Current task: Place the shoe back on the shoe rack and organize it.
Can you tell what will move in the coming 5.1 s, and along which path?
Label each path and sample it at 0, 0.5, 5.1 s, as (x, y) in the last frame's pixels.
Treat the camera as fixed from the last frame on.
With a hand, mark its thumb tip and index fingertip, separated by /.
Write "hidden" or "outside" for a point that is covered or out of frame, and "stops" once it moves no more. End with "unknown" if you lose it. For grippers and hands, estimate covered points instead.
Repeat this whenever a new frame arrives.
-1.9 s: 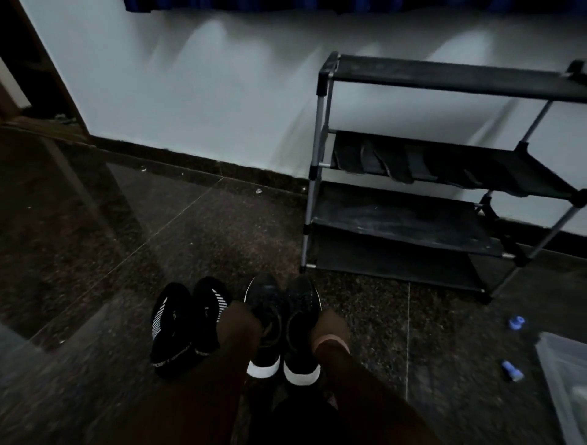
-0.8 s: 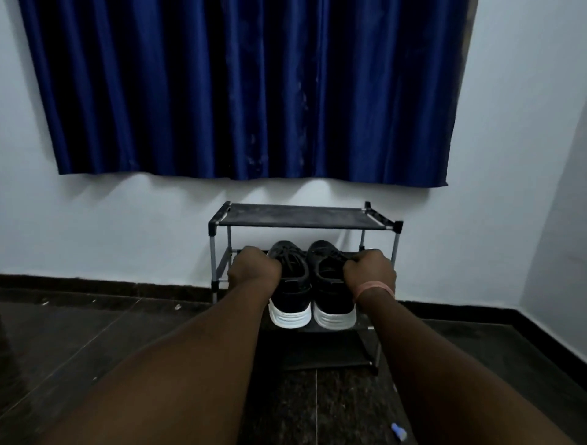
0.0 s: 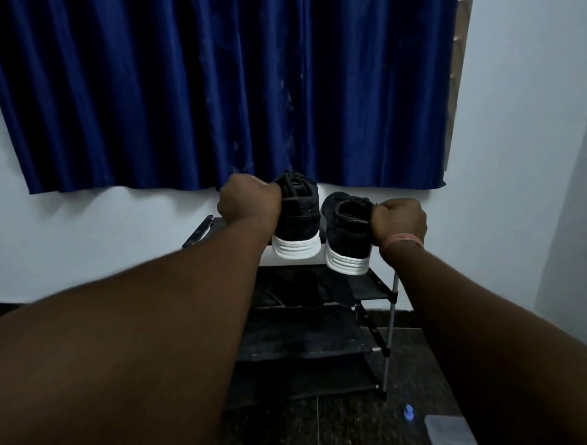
black sneaker with white sole: (296, 216) (310, 211) (316, 217)
black sneaker with white sole: (348, 233) (349, 220) hidden
left hand: (268, 184)/(268, 186) (288, 193)/(291, 195) (186, 189)/(192, 187)
right hand: (383, 212)/(373, 221) (374, 200)/(368, 208) (255, 192)/(261, 187)

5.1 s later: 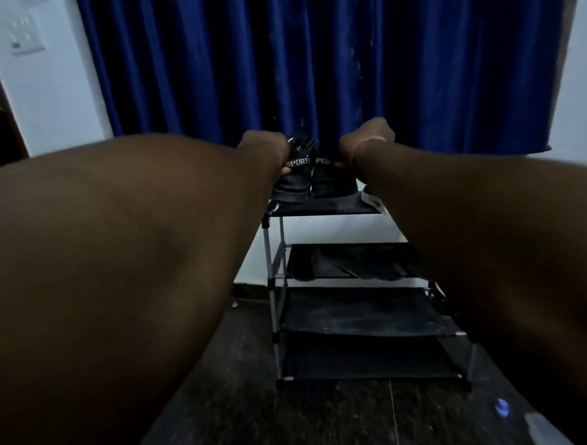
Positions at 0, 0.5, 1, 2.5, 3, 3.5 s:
black striped sport shoe: (293, 172) (298, 200) (307, 201) stops
black striped sport shoe: (332, 172) (329, 200) (332, 193) (335, 212) stops
left hand: (276, 149)/(280, 148) (293, 170)/(298, 179) (313, 166)/(306, 176) (360, 52)/(346, 29) outside outside
right hand: (342, 148)/(349, 143) (349, 171)/(354, 172) (348, 169)/(354, 172) (371, 51)/(386, 28) outside outside

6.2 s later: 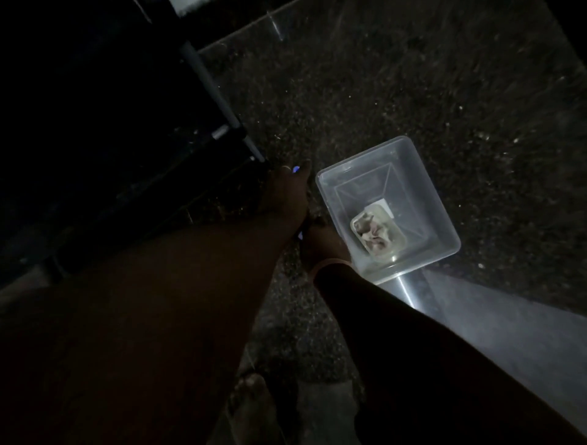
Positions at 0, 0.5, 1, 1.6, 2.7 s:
small blue bottle: (296, 170) (298, 184) (299, 197) (339, 188) (339, 190)
small blue bottle: (301, 236) (328, 213) (362, 184) hidden (353, 184)
left hand: (301, 183)/(303, 163) (300, 198)/(298, 187) (304, 201)/(295, 187) (334, 182)/(331, 173) (332, 201)/(309, 180)
right hand: (298, 227)/(305, 223) (321, 218)/(325, 210) (358, 186)/(361, 176) (362, 192)/(367, 174) (399, 191)/(411, 179)

